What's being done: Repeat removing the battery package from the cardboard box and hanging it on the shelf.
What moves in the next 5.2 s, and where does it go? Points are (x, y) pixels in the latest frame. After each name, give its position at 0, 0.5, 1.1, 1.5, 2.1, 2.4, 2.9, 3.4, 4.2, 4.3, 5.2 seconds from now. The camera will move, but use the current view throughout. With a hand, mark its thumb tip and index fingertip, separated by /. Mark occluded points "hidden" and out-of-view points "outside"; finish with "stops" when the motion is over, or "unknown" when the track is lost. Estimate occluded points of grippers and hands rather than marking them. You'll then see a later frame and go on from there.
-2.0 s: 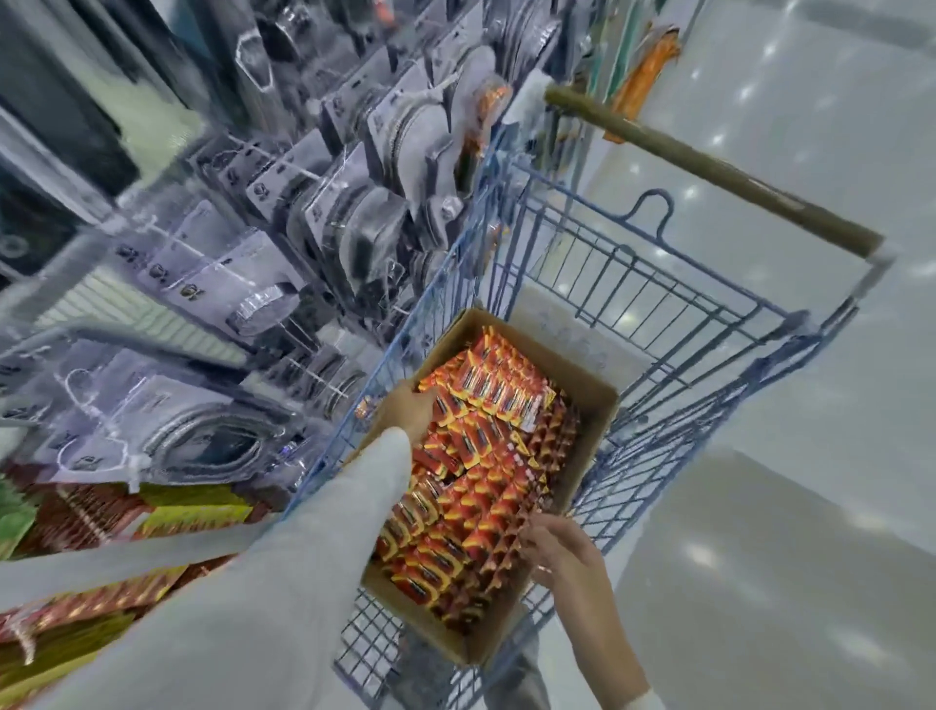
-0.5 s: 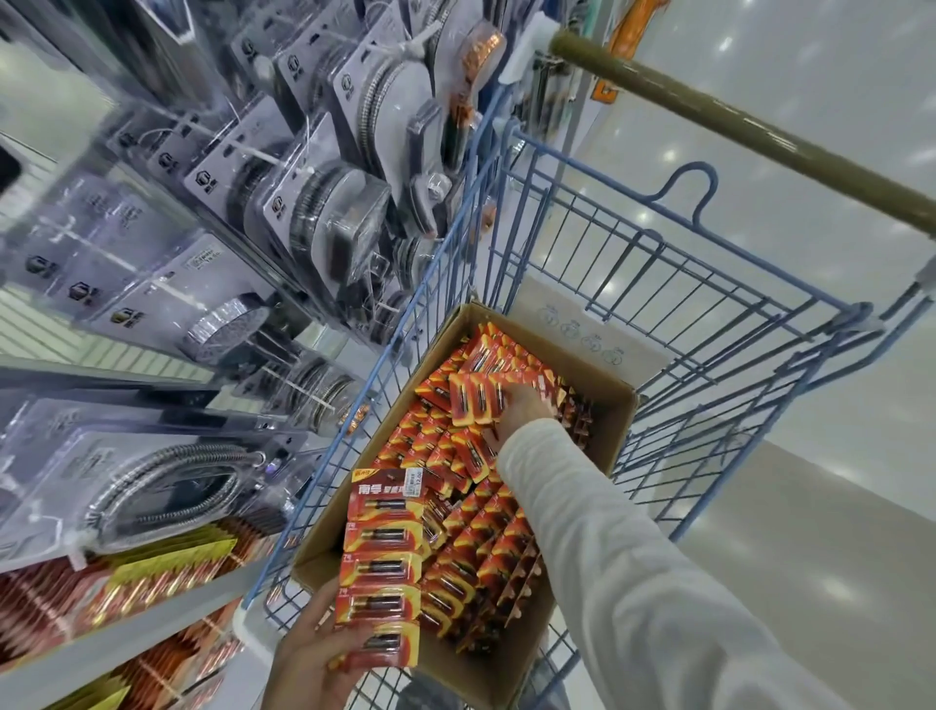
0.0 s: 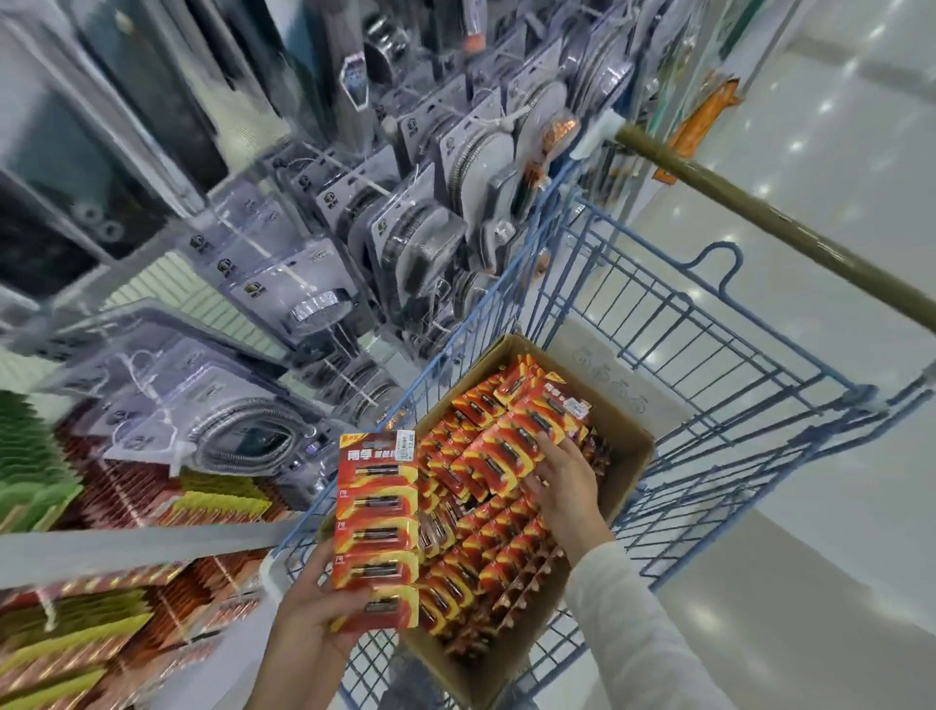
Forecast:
red and yellow battery pack: (376, 530) outside outside hidden hidden hidden hidden hidden hidden hidden hidden
red and yellow battery pack: (519, 436) (310, 572) outside outside hidden hidden hidden hidden hidden hidden hidden
left hand: (375, 612)/(373, 535) outside/(125, 707) outside unknown
right hand: (535, 438)/(532, 429) (343, 532)/(321, 540) outside unknown

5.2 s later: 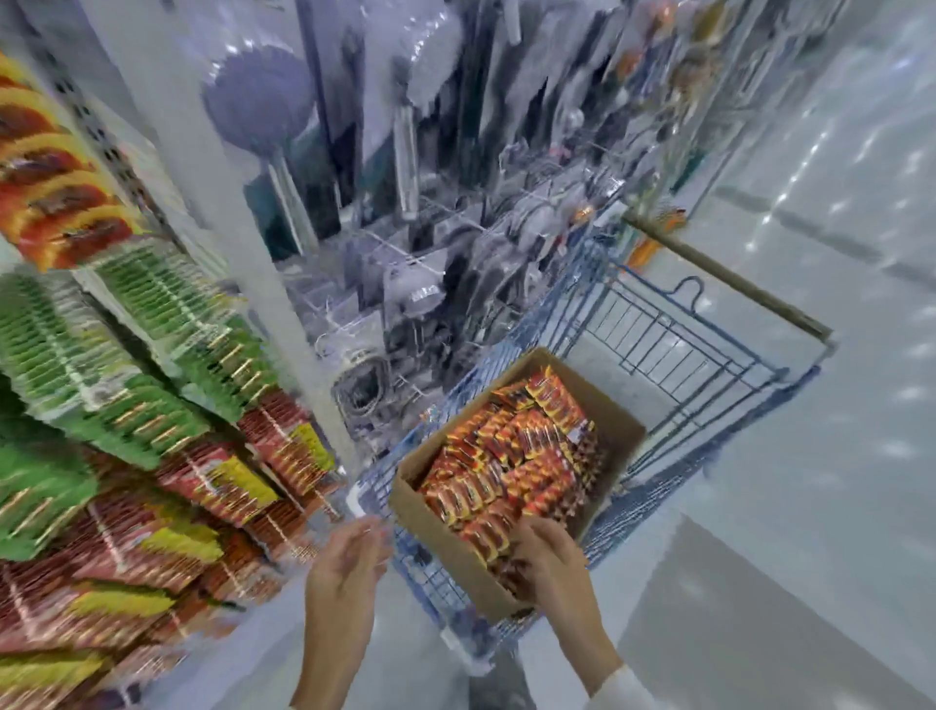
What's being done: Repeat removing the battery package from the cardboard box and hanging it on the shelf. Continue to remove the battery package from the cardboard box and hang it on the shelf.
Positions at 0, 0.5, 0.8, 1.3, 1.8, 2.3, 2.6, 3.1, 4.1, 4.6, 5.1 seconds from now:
red and yellow battery pack: (559, 403) (559, 403) (559, 403) (571, 408) (510, 389) (472, 476) (464, 482) (458, 448) outside outside outside
red and yellow battery pack: hidden (537, 443) (537, 443) (537, 443) (537, 443) (544, 433) (538, 430) (535, 431) (103, 510) outside outside
left hand: (385, 530)/(396, 523) (532, 433)/(535, 428) (569, 374)/(562, 364) (562, 396)/(572, 382) (515, 395)/(511, 393) (486, 469)/(468, 470) (475, 477)/(459, 475) (464, 447)/(456, 435) outside outside unknown
right hand: (522, 522)/(517, 527) (608, 487)/(603, 494) (612, 479)/(605, 482) (609, 473)/(602, 471) (573, 431)/(569, 441) (518, 399)/(524, 437) (517, 420)/(549, 456) (531, 444)/(537, 427) (106, 512)/(113, 494) outside outside

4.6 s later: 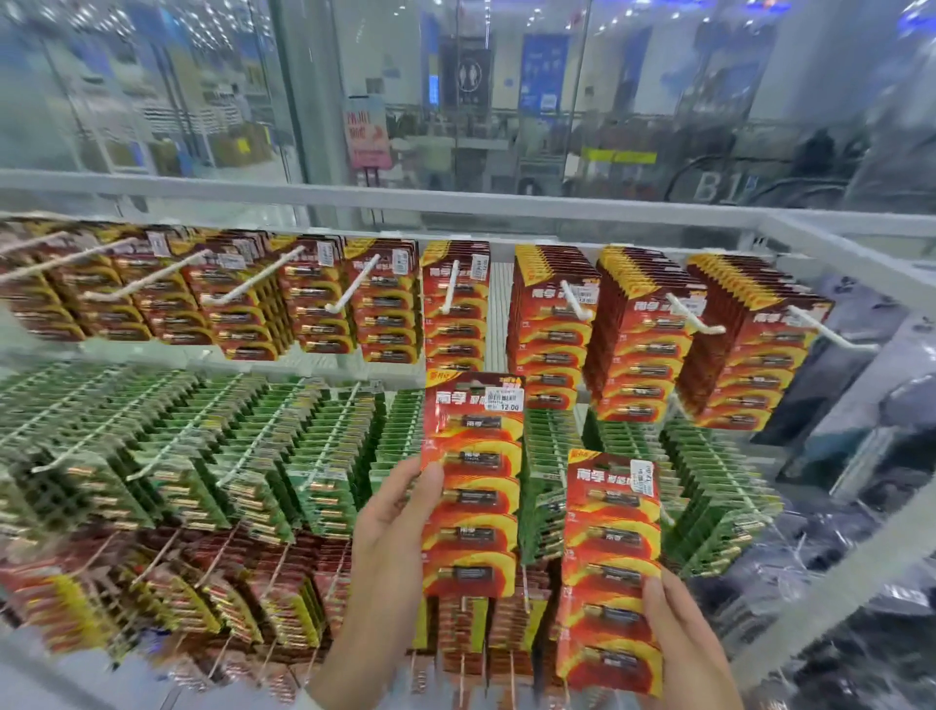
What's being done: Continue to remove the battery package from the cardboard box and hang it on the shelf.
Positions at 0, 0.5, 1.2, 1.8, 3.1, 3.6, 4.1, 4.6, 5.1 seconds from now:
red and yellow battery pack: (471, 483) (454, 402) (471, 335) (470, 334) hidden hidden hidden hidden hidden
red and yellow battery pack: (610, 571) (610, 538) (795, 433) (809, 429) (766, 379) stops
left hand: (435, 464)/(457, 451) (418, 394)/(441, 383) (434, 319)/(448, 316) (435, 320)/(443, 314) (621, 675)/(634, 669) outside outside outside outside
right hand: (640, 573)/(618, 563) (643, 542)/(616, 526) (865, 453)/(827, 434) (872, 435)/(837, 425) outside outside outside outside outside

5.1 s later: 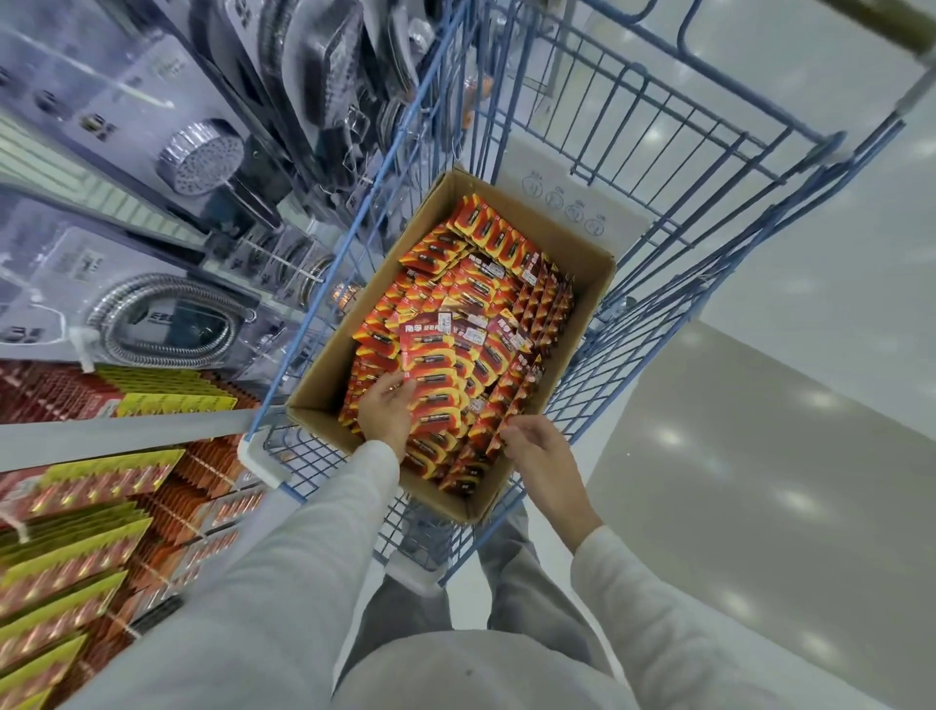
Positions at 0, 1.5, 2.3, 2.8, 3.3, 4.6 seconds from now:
red and yellow battery pack: (431, 373) (94, 641) outside hidden hidden hidden
red and yellow battery pack: hidden (308, 464) outside outside outside hidden
left hand: (409, 382)/(410, 376) (50, 690)/(36, 661) unknown
right hand: (510, 423)/(507, 421) (298, 467)/(286, 470) unknown

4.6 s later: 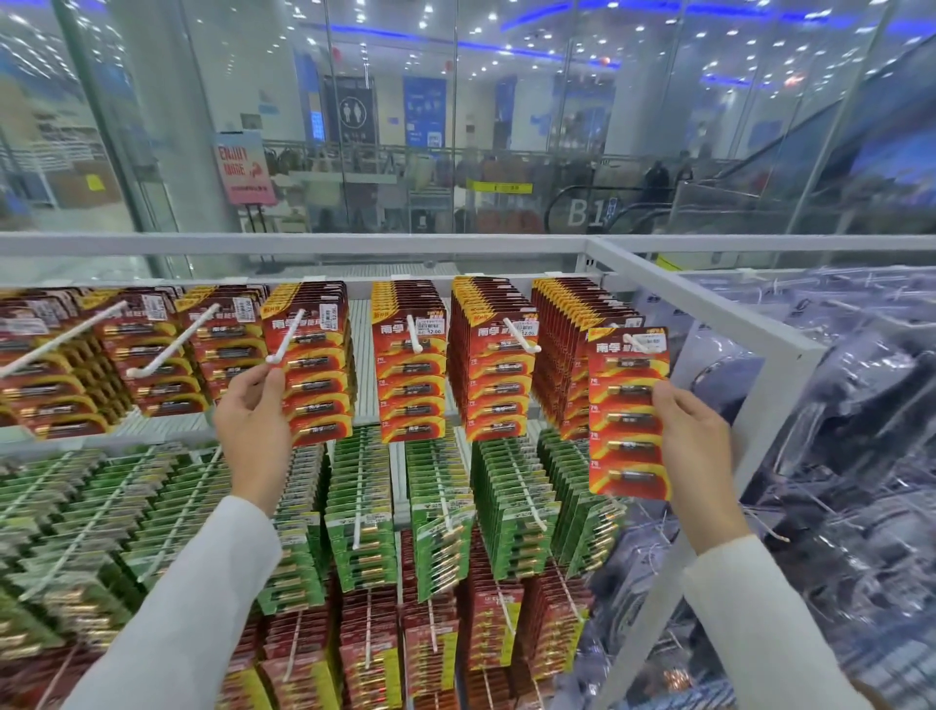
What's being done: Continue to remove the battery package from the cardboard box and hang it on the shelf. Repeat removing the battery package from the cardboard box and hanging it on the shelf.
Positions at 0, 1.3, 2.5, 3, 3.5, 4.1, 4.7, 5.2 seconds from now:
red and yellow battery pack: (312, 369) hidden hidden hidden hidden hidden (308, 343) (308, 343)
red and yellow battery pack: (629, 413) (606, 381) stops
red and yellow battery pack: hidden hidden outside outside outside outside (493, 647) (292, 580)
red and yellow battery pack: hidden hidden outside outside outside outside (616, 662) (449, 560)
left hand: (273, 370)/(274, 361) outside outside outside outside outside (471, 658)/(473, 639) (248, 583)/(289, 569)
right hand: (665, 381)/(637, 391) outside outside outside outside outside (632, 662)/(600, 631) (475, 543)/(456, 532)

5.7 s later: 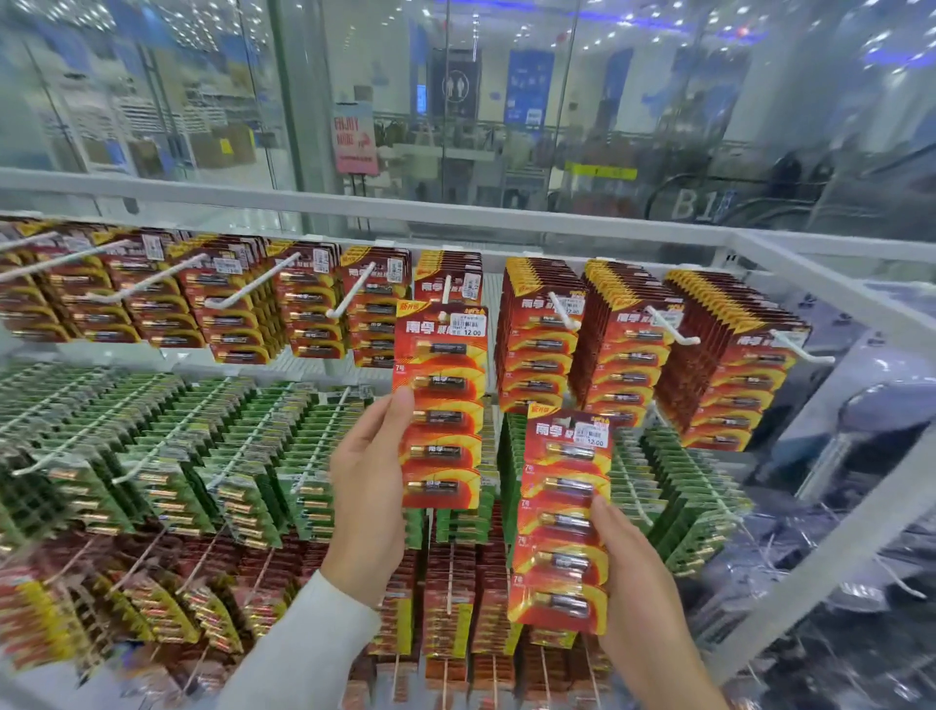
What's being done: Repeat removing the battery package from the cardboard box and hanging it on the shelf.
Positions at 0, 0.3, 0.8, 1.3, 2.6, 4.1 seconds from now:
red and yellow battery pack: (439, 404) (442, 389) (441, 347) (445, 344) hidden hidden
red and yellow battery pack: (562, 517) (587, 496) (679, 440) (637, 389) (618, 379) hidden
left hand: (403, 396)/(425, 390) (412, 379)/(428, 377) (420, 336)/(425, 335) (421, 340)/(431, 342) outside/(672, 702) outside
right hand: (595, 496)/(563, 488) (616, 466)/(592, 463) (722, 421)/(700, 411) (672, 374)/(642, 379) outside outside

